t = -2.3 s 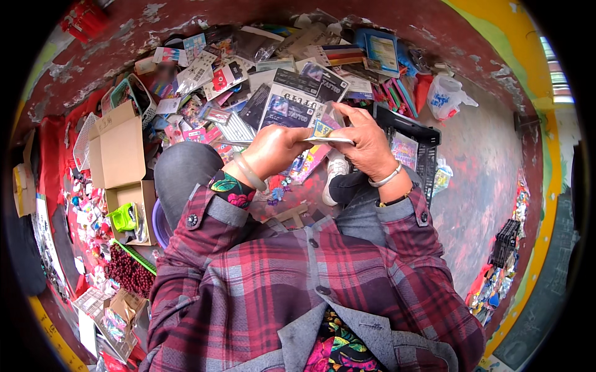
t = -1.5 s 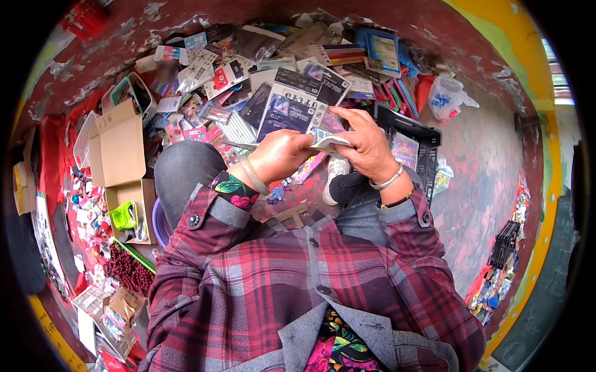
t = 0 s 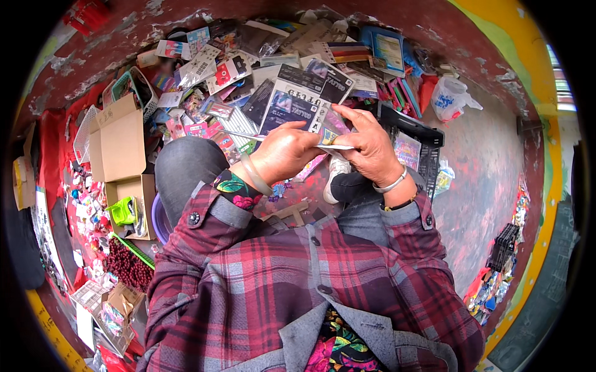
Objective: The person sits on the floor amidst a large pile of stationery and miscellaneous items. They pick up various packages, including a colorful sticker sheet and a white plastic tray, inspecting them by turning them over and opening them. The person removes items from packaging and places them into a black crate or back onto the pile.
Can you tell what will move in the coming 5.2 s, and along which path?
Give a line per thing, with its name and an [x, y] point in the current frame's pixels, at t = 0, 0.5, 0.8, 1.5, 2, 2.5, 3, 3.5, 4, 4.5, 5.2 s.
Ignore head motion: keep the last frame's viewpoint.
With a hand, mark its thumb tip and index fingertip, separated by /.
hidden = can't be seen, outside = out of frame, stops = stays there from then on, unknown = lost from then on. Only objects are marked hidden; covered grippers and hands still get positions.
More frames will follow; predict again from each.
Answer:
plastic-wrapped flat packet with white back and blue-yellow printed front: [324, 147] [321, 139] [325, 143] [314, 138] [315, 147] [313, 147] [311, 135] [312, 139] [312, 127] [310, 130] [303, 145]
crumpled grey-purple cloth: hidden hidden hidden [353, 156] [362, 157] [358, 154] [363, 148] [361, 159] [360, 169] [357, 169] [382, 114]
left hand: [322, 152]/[320, 147] [315, 146]/[312, 141] [321, 149]/[317, 145] [308, 118]/[314, 111] [305, 117]/[312, 104] [294, 106]/[305, 92] [306, 123]/[310, 117] [305, 127]/[308, 122] [253, 81]/[276, 77] [268, 91]/[298, 86] [290, 105]/[298, 86]
right hand: [341, 149]/[334, 142] [342, 143]/[337, 137] [340, 145]/[334, 141] [345, 123]/[337, 114] [352, 122]/[342, 106] [356, 130]/[341, 125] [351, 124]/[351, 104] [341, 144]/[341, 143] [336, 136]/[342, 146] [336, 136]/[335, 144] [378, 69]/[368, 71]

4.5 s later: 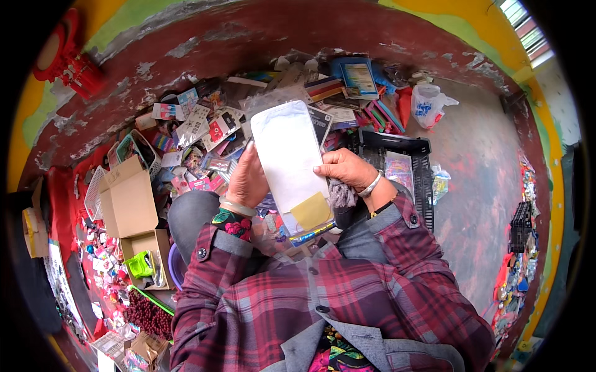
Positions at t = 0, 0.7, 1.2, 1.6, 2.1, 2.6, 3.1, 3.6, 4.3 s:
plastic-wrapped flat packet with white back and blue-yellow printed front: [292, 169] [287, 182] [291, 187] [295, 196] [286, 184] [284, 187] [291, 173] [298, 164] [258, 135]
crumpled grey-purple cloth: [341, 193] [350, 140] [312, 126] [321, 131] [329, 134] [334, 167] [334, 165] [355, 135] [255, 161]
left hand: [251, 144]/[276, 134] [270, 151]/[275, 134] [260, 142]/[270, 129] [274, 154]/[283, 137] [250, 148]/[265, 127] [258, 157]/[283, 142] [278, 158]/[281, 155] [267, 171]/[287, 166] [235, 142]/[257, 132]
right hand: [315, 169]/[317, 177] [336, 103]/[329, 106] [324, 104]/[318, 99] [278, 131]/[276, 120] [329, 116]/[317, 112] [307, 156]/[308, 158] [308, 148]/[308, 147] [339, 98]/[331, 101] [256, 174]/[250, 150]

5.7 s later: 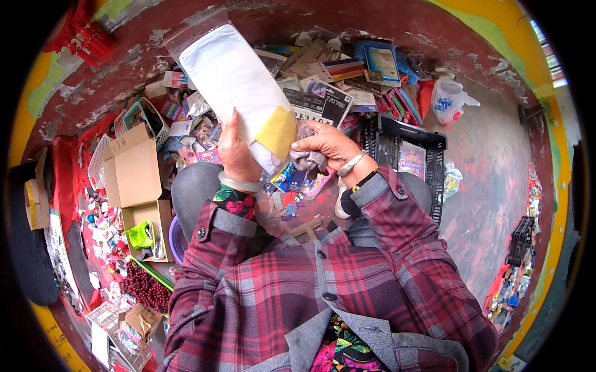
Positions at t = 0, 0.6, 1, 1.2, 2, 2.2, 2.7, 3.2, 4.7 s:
plastic-wrapped flat packet with white back and blue-yellow printed front: [240, 98] [250, 106] [307, 86] [282, 110] [279, 117] [293, 127] [306, 146] [294, 129] [403, 233]
crumpled grey-purple cloth: [308, 154] [324, 159] [323, 168] [322, 174] [319, 205] [323, 143] [299, 87] [354, 171] [417, 226]
left hand: [235, 112]/[250, 98] [231, 111]/[246, 98] [254, 108]/[279, 103] [255, 109]/[281, 95] [274, 123]/[282, 108] [268, 117]/[297, 108] [284, 133]/[305, 121] [266, 123]/[287, 111] [243, 102]/[293, 78]
right hand: [295, 142]/[289, 131] [314, 149]/[309, 132] [314, 166]/[305, 153] [294, 192]/[289, 181] [314, 209]/[304, 176] [325, 154]/[328, 104] [303, 97]/[297, 70] [338, 135]/[331, 138] [427, 209]/[424, 209]

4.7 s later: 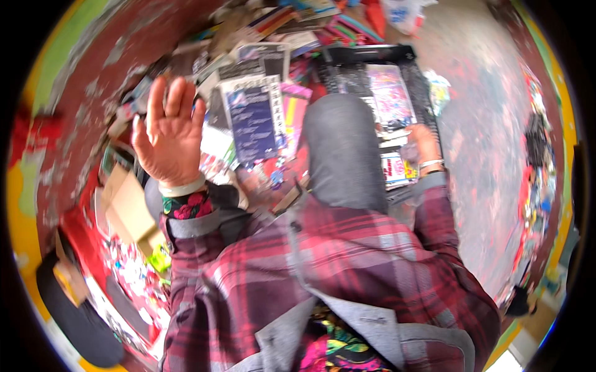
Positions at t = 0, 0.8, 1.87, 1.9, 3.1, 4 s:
crumpled grey-purple cloth: [409, 151] [241, 237] [245, 156] [244, 160] [253, 182] [250, 176]
white paper slip with small red mark: hidden [212, 245] [189, 188] [186, 188] [214, 194] [170, 172]
left hand: [127, 129]/[159, 78] [62, 307]/[68, 314] [182, 188]/[187, 178] [176, 185]/[180, 175] [182, 172]/[189, 163] [158, 183]/[165, 167]
right hand: [413, 128]/[410, 130] [211, 239]/[215, 238] [205, 136]/[208, 149] [203, 138]/[207, 151] [217, 179]/[220, 179] [215, 171]/[217, 175]

